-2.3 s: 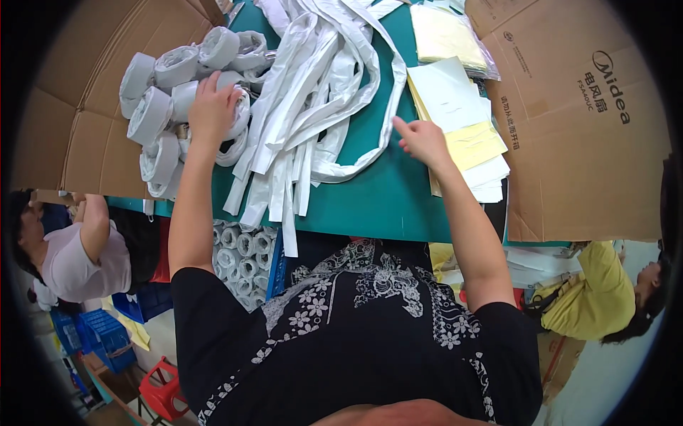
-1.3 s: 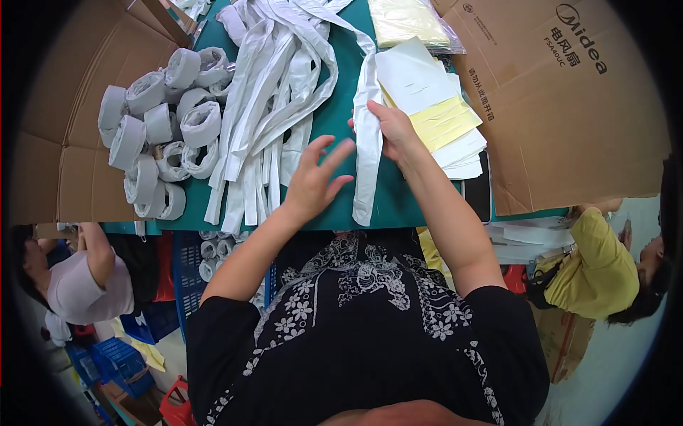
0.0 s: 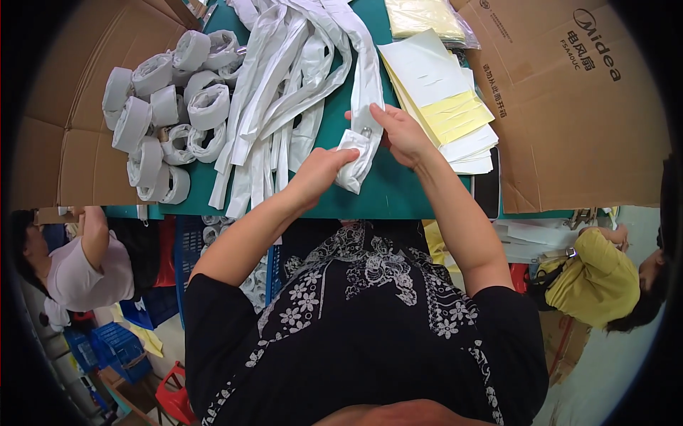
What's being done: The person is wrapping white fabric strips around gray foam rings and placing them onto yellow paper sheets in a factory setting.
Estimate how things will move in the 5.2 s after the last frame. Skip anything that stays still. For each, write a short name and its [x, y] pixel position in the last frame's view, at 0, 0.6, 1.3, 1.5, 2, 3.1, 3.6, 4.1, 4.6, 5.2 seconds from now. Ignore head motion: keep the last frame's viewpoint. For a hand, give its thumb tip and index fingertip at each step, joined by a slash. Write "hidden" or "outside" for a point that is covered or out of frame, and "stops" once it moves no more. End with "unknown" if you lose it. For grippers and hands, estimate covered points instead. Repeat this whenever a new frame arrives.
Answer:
white wrapped strap: [365, 117] [359, 140] [368, 141] [362, 143] [377, 158] [368, 125] [463, 114] [509, 101] [479, 100] [421, 95]
white adhesive strip: hidden hidden hidden hidden hidden hidden hidden hidden [457, 79] [386, 94]
left hand: [355, 150]/[360, 154] [347, 128]/[362, 148] [362, 164]/[360, 167] [353, 131]/[360, 142] [371, 192]/[377, 177] [370, 125]/[373, 115] [443, 84]/[450, 98] [453, 107]/[444, 95] [453, 89]/[445, 92] [384, 93]/[381, 117]
right hand: [370, 108]/[355, 113] [366, 153]/[363, 154] [367, 149]/[357, 127] [365, 147]/[354, 143] [383, 128]/[360, 119] [381, 153]/[382, 123] [473, 136]/[479, 118] [533, 118]/[521, 104] [492, 107]/[484, 101] [433, 105]/[432, 99]

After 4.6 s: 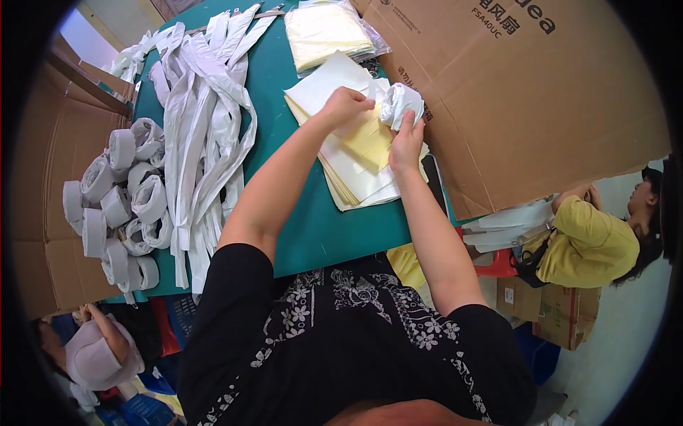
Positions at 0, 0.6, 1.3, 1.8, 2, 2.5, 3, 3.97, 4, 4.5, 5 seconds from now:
white wrapped strap: [401, 106] [318, 136] [258, 187] [261, 191] [265, 190] [284, 179] [255, 185] [251, 190] [250, 193] [279, 232] [283, 241]
white adhesive strip: [371, 93] [275, 158] [266, 239] [259, 240] [262, 238] [273, 180] [273, 180] [272, 182] [269, 185] [276, 198] [286, 236]
left hand: [369, 105]/[363, 110] [271, 159]/[279, 181] [286, 207]/[281, 224] [291, 208]/[279, 222] [295, 210]/[285, 220] [283, 177]/[262, 170] [286, 224]/[290, 185] [270, 221]/[264, 197] [271, 221]/[265, 201] [282, 225]/[281, 216] [280, 245]/[281, 224]
right hand: [415, 111]/[407, 105] [340, 140]/[341, 131] [296, 198]/[299, 179] [297, 198]/[302, 178] [302, 204]/[306, 177] [317, 185]/[316, 171] [298, 216]/[290, 199] [283, 218]/[279, 191] [284, 221]/[279, 194] [299, 233]/[292, 212] [291, 225]/[290, 227]

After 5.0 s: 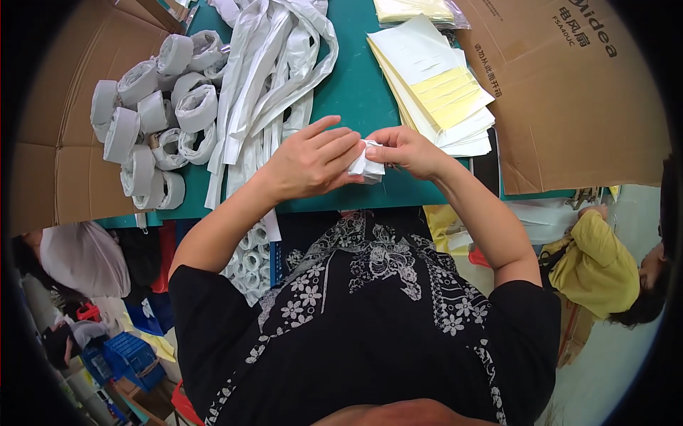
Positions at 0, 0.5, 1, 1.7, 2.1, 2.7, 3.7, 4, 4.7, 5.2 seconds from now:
white wrapped strap: [366, 161] [360, 150] [334, 174] [182, 83] stops
white wrapped strap: [328, 62] [328, 62] [328, 62] [335, 59] [356, 61] [362, 95] [347, 98] [332, 102] [308, 88] [233, 74]
white adhesive strip: [360, 162] [369, 149] hidden hidden hidden hidden hidden hidden hidden hidden
left hand: [352, 170]/[363, 146] [350, 176]/[358, 158] [331, 161]/[338, 138] [309, 90]/[302, 85] [361, 78]/[347, 71] [353, 70]/[365, 77] [345, 166]/[363, 151] [343, 169]/[357, 160] [307, 188]/[313, 173] [127, 378]/[130, 373]
right hand: [367, 153]/[361, 157] [366, 134]/[358, 141] [348, 152]/[338, 148] [334, 54]/[338, 60] [356, 49]/[352, 54] [370, 97]/[356, 111] [347, 102]/[344, 107] [333, 113]/[333, 117] [322, 17]/[314, 21] outside

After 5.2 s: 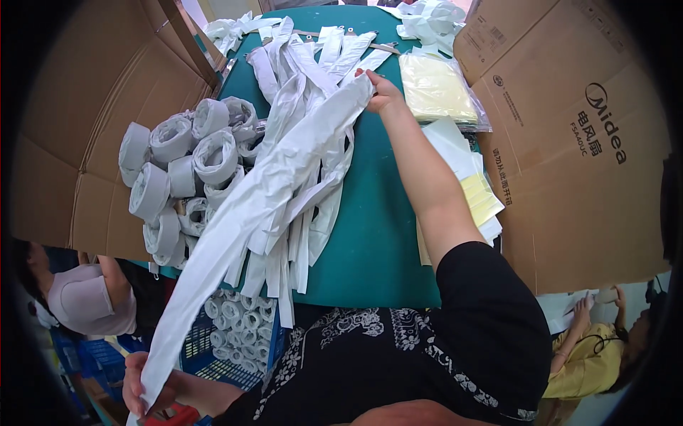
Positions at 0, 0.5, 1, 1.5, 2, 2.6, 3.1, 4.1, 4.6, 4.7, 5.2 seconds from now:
white wrapped strap: [272, 181] [388, 156] [394, 177] [384, 224] [374, 244] [388, 264] [389, 246] [369, 250] [390, 232] [406, 234] [497, 175]
stack of yellow and white sticker sheets: [467, 184] [467, 184] [467, 184] [467, 184] [467, 184] [467, 184] [467, 184] [442, 210] [448, 216] stops
left hand: [137, 418]/[140, 414] [372, 233]/[389, 224] [387, 244]/[405, 237] [378, 243]/[384, 246] [363, 221]/[379, 240] [379, 294]/[385, 287] [367, 260]/[373, 244] [365, 237]/[380, 245] [391, 231]/[399, 224] [405, 226]/[416, 223] [445, 192]/[433, 184]
right hand: [368, 69]/[358, 69] [471, 31]/[475, 42] [391, 188]/[380, 191] [389, 213]/[379, 214] [376, 253]/[374, 245] [397, 244]/[382, 230] [386, 246]/[376, 235] [383, 243]/[376, 224] [391, 267]/[400, 241] [406, 265]/[417, 241] [504, 191]/[499, 180]

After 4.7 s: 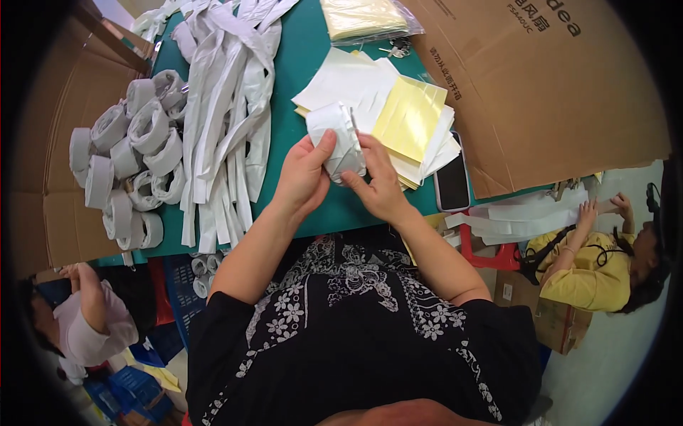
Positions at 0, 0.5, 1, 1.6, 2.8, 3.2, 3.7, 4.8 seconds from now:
white wrapped strap: [336, 138] [436, 69] [415, 79] [329, 98] [280, 123] [257, 138] [255, 145] [294, 173]
white adhesive strip: hidden hidden [370, 98] [329, 131] hidden [284, 136] [283, 124] [282, 155]
left hand: [328, 128]/[345, 125] [386, 100]/[372, 95] [369, 76]/[367, 78] [332, 133]/[323, 146] [305, 174]/[301, 132] [290, 187]/[294, 141] [285, 189]/[281, 139] [291, 181]/[291, 168]
right hand: [346, 174]/[353, 145] [448, 83]/[440, 74] [418, 90]/[411, 82] [343, 116]/[346, 111] [308, 164]/[292, 134] [286, 181]/[289, 106] [280, 173]/[278, 130] [302, 185]/[300, 162]

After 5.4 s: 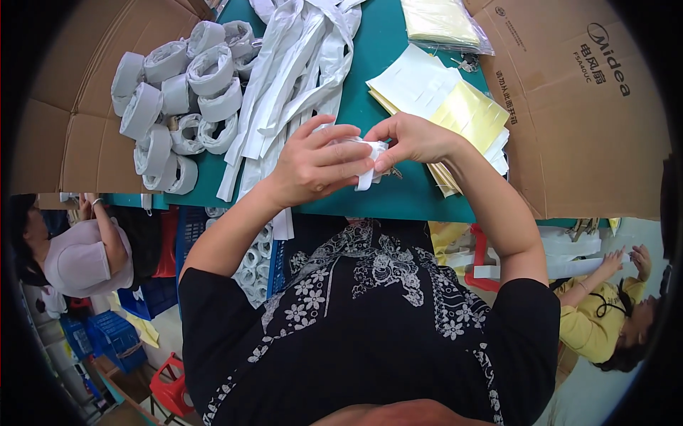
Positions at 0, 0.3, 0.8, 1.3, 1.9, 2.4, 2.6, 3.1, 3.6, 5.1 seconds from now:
white wrapped strap: [363, 160] [349, 166] [338, 177] [192, 55] stops
white wrapped strap: [340, 72] [340, 72] [340, 72] [342, 68] [375, 76] [377, 108] [372, 109] [356, 104] [395, 66] [394, 152]
white adhesive strip: [367, 173] [363, 156] hidden hidden hidden hidden hidden hidden hidden hidden
left hand: [355, 178]/[370, 163] [347, 166]/[356, 157] [332, 172]/[335, 164] [180, 39]/[184, 35] [377, 102]/[378, 108] [379, 153]/[386, 160] [361, 160]/[375, 170] [364, 167]/[368, 173] [382, 188]/[386, 189] [383, 160]/[395, 162]
right hand: [373, 165]/[366, 157] [354, 130]/[352, 149] [338, 140]/[338, 159] [350, 67]/[359, 83] [371, 63]/[363, 68] [372, 104]/[366, 104] [368, 102]/[364, 100] [351, 75]/[342, 81] outside [402, 129]/[397, 140]

